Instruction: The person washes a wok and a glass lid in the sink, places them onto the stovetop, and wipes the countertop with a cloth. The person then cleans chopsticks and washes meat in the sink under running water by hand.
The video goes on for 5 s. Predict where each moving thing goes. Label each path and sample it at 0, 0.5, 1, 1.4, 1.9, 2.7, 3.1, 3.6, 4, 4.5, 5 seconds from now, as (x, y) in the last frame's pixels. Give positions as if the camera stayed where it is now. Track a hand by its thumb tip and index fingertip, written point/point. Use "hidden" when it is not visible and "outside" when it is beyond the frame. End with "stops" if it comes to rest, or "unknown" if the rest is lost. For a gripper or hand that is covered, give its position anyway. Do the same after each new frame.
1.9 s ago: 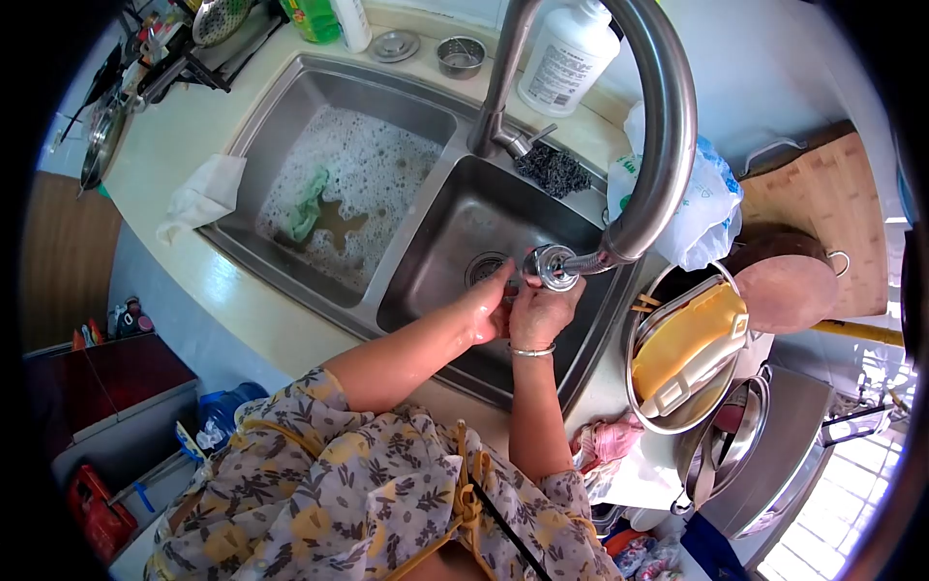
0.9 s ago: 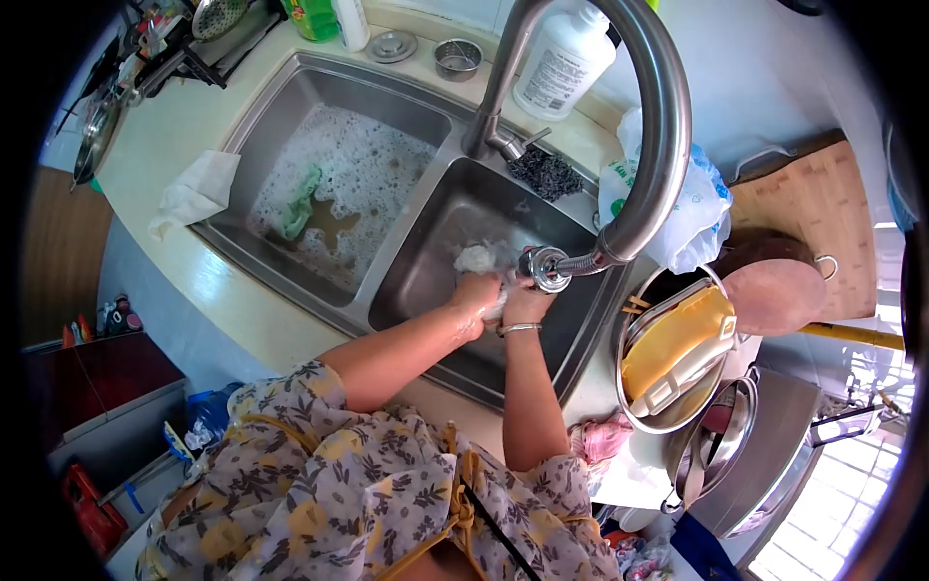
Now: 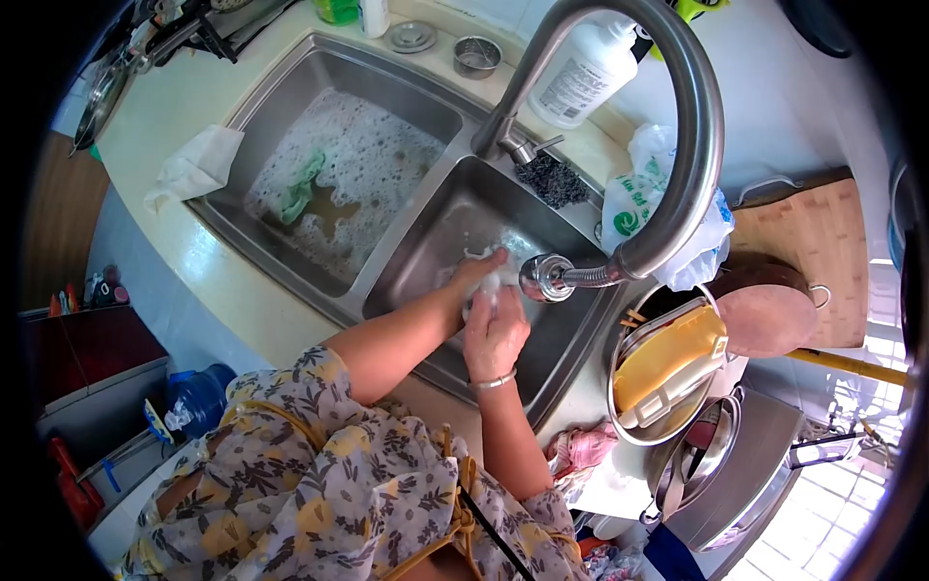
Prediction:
thin pinkish-white dishcloth: (491, 288) (505, 287) (512, 283) (511, 277) (499, 280) (490, 306) (473, 315) (482, 311) (486, 316) (478, 309) (478, 313)
left hand: (503, 252)/(508, 271) (514, 259)/(519, 267) (523, 310)/(537, 285) (491, 292)/(495, 268) (486, 324)/(495, 316) (493, 286)/(495, 278) (504, 316)/(506, 291) (502, 309)/(505, 292) (491, 305)/(495, 283) (491, 295)/(493, 274) (513, 267)/(513, 276)
right hand: (479, 293)/(483, 291) (515, 262)/(535, 241) (512, 263)/(526, 253) (528, 258)/(530, 242) (518, 262)/(526, 253) (531, 292)/(532, 277) (528, 288)/(536, 266) (531, 295)/(534, 270) (552, 295)/(545, 273) (558, 289)/(560, 283) (514, 290)/(522, 270)

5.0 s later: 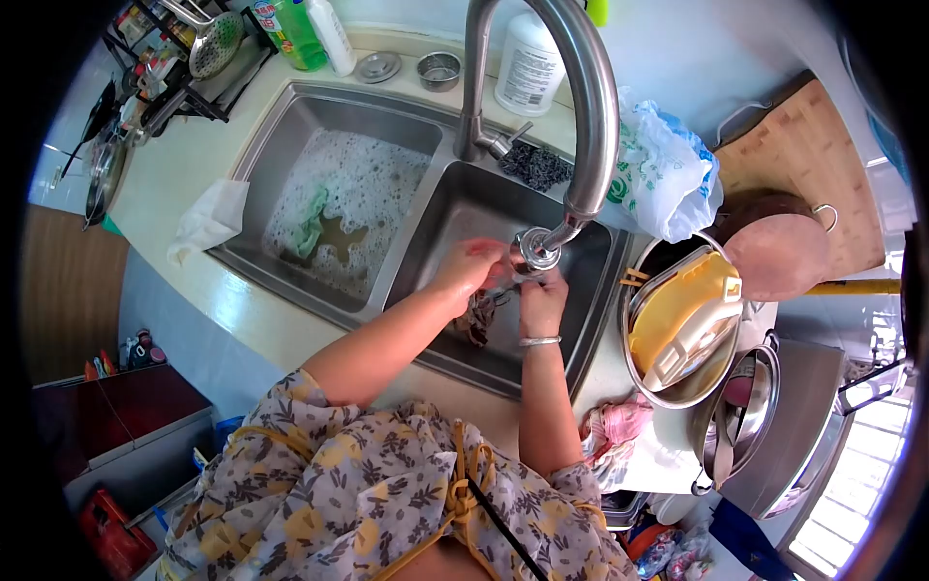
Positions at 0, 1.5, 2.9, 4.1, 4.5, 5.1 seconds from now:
thin pinkish-white dishcloth: (485, 302) (485, 315) (494, 282) (493, 280) (497, 260) (505, 274)
left hand: (509, 252)/(511, 261) (506, 271)/(493, 260) (482, 263)/(489, 256) (490, 242)/(507, 256) (513, 258)/(513, 266) (491, 246)/(496, 240)
right hand: (516, 275)/(519, 254) (497, 258)/(498, 250) (509, 294)/(508, 282) (498, 277)/(502, 264) (494, 250)/(497, 252) (522, 254)/(528, 244)

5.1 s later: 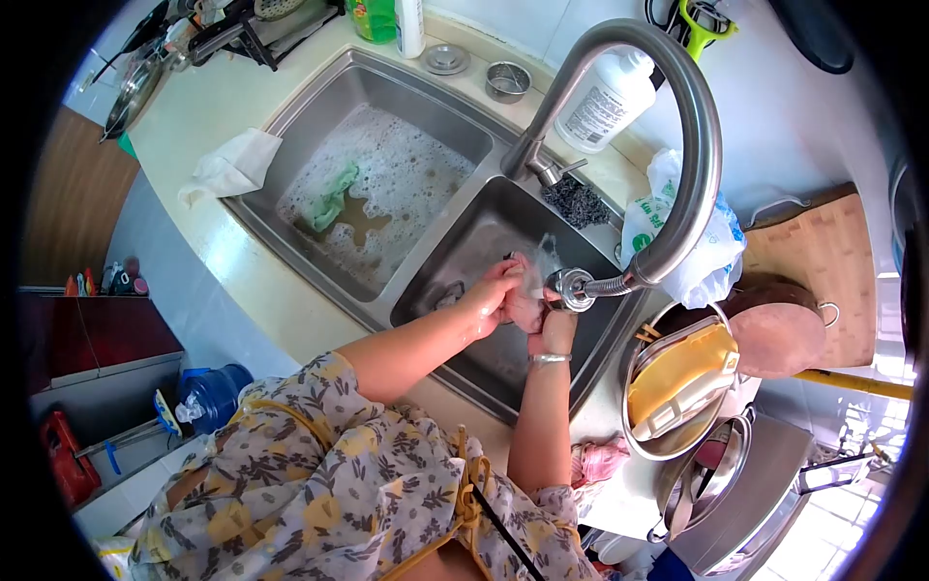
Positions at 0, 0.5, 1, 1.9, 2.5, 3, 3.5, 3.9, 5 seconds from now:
thin pinkish-white dishcloth: (525, 301) (524, 301) (516, 322) (528, 304) (524, 317) (516, 330) (513, 316) (521, 313) (485, 329)
left hand: (519, 271)/(523, 265) (455, 306)/(467, 294) (508, 307)/(504, 304) (533, 281)/(546, 295) (538, 290)/(542, 304) (543, 306)/(538, 317) (507, 332)/(503, 307) (542, 288)/(549, 305) (484, 346)/(483, 308)
right hand: (546, 285)/(553, 277) (538, 295)/(533, 296) (517, 300)/(514, 303) (531, 301)/(534, 295) (562, 291)/(564, 278) (553, 292)/(548, 277) (518, 286)/(535, 277) (556, 287)/(545, 273) (496, 286)/(494, 282)

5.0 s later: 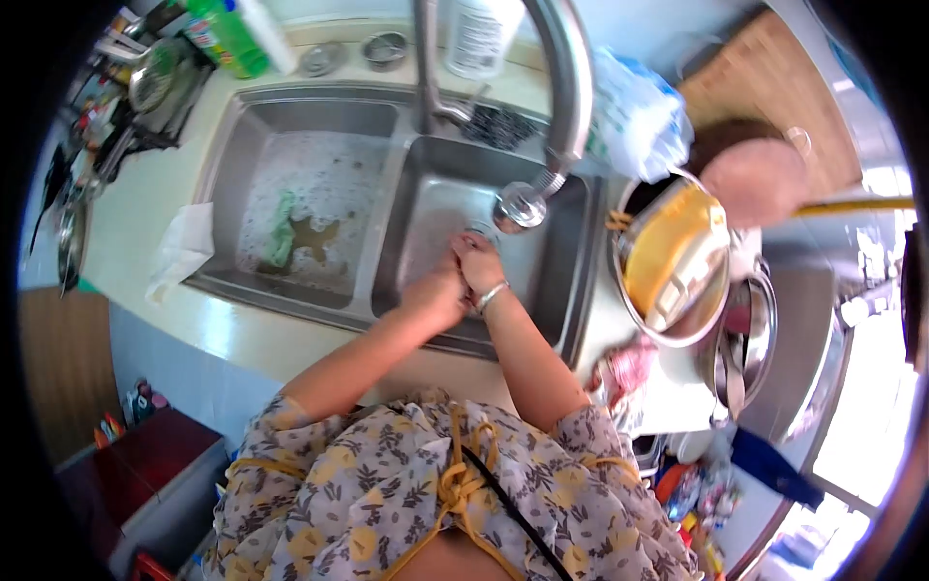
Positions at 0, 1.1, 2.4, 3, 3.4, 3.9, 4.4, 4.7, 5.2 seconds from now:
thin pinkish-white dishcloth: (464, 283) (633, 382) stops
light green dishcloth: (282, 229) (282, 229) (300, 234) (281, 240) (386, 227) (480, 236) (482, 238) stops
left hand: (466, 299)/(450, 263) (563, 406)/(595, 341) (252, 222)/(260, 222) (277, 211)/(294, 217) (364, 225)/(375, 213) (463, 209)/(464, 213) (486, 223)/(498, 224) (481, 223)/(495, 229) (473, 205)/(484, 205)
right hand: (455, 238)/(453, 236) (662, 397)/(670, 382) (307, 203)/(307, 206) (249, 234)/(252, 219) (390, 183)/(396, 183) (491, 220)/(508, 207) (474, 213)/(474, 215) (481, 216)/(481, 214) (501, 235)/(504, 222)

